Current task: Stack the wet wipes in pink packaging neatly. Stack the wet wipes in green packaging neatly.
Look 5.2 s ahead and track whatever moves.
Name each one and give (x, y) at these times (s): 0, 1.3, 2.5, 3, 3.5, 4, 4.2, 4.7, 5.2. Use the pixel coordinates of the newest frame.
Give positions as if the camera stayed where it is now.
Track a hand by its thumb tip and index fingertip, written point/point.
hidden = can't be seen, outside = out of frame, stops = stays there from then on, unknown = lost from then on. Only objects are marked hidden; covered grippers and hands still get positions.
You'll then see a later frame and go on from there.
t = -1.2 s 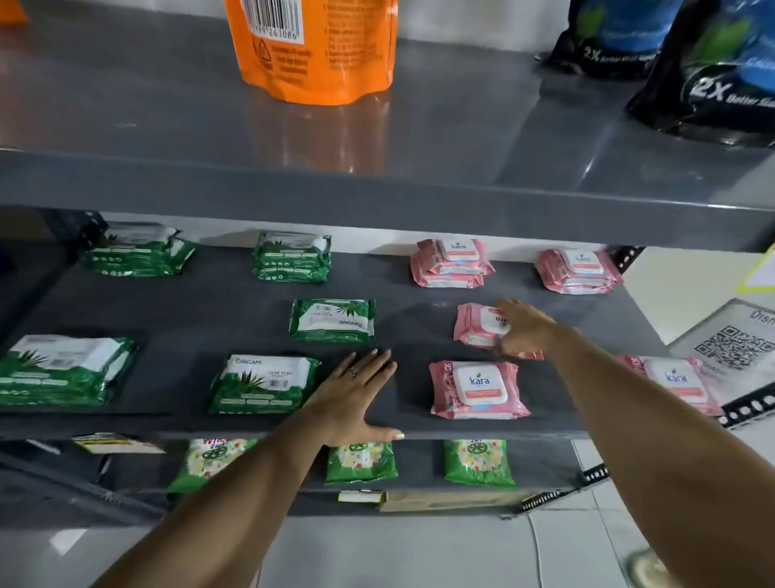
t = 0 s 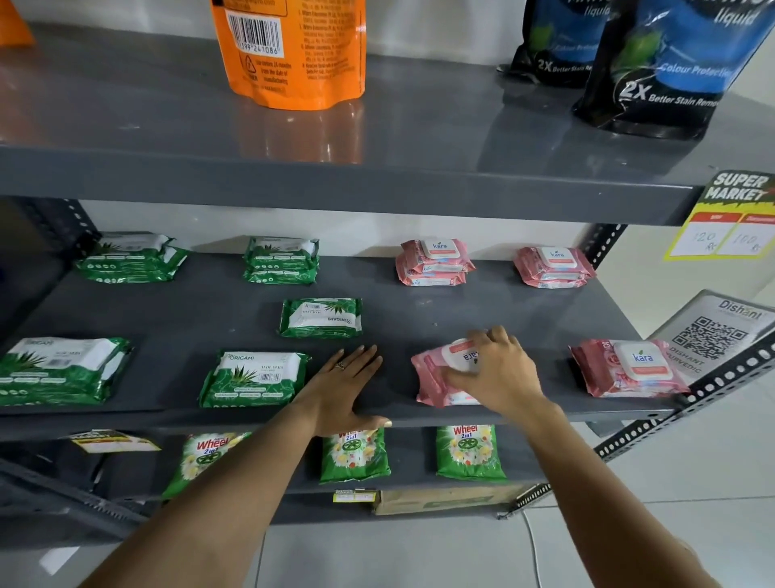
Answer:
pink Kara wet wipes pack: (458, 365) (470, 355) stops
green aloe wet wipes pack: (321, 318) (321, 318) (321, 318) (321, 318) (321, 318) (318, 322) (279, 327) (239, 366) (234, 370)
left hand: (388, 418)/(380, 353) (387, 418)/(380, 352) (388, 418)/(379, 352) (386, 417)/(377, 354) (226, 423)/(206, 343) (201, 433)/(182, 350) stops
right hand: (443, 371)/(467, 341) (460, 374)/(472, 337) (464, 381)/(456, 337) (459, 360)/(456, 324) (329, 325)/(342, 277) (313, 345)/(335, 310) (275, 362)/(292, 325) (222, 388)/(262, 328) (243, 369)/(243, 358)

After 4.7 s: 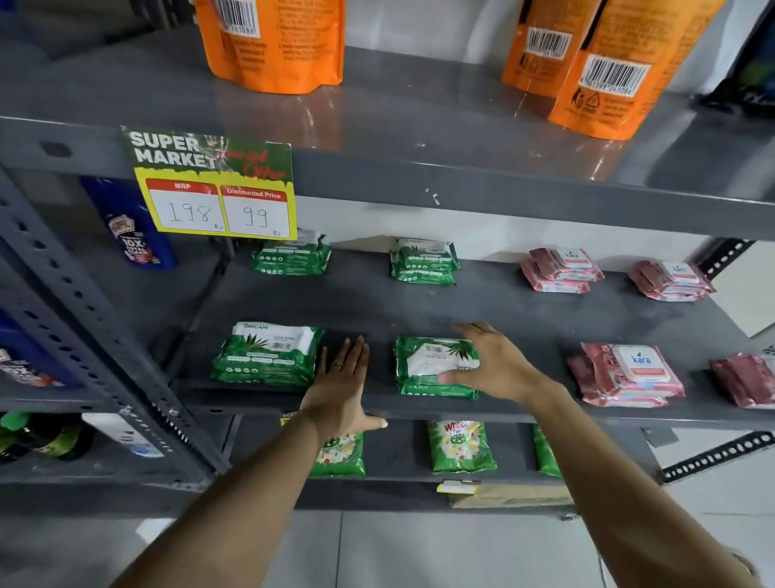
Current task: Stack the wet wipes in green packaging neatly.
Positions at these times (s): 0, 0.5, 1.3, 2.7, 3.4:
right hand: (438, 378)/(452, 325) (454, 362)/(443, 352) (425, 343)/(451, 352) (449, 390)/(443, 341) (455, 394)/(443, 337)

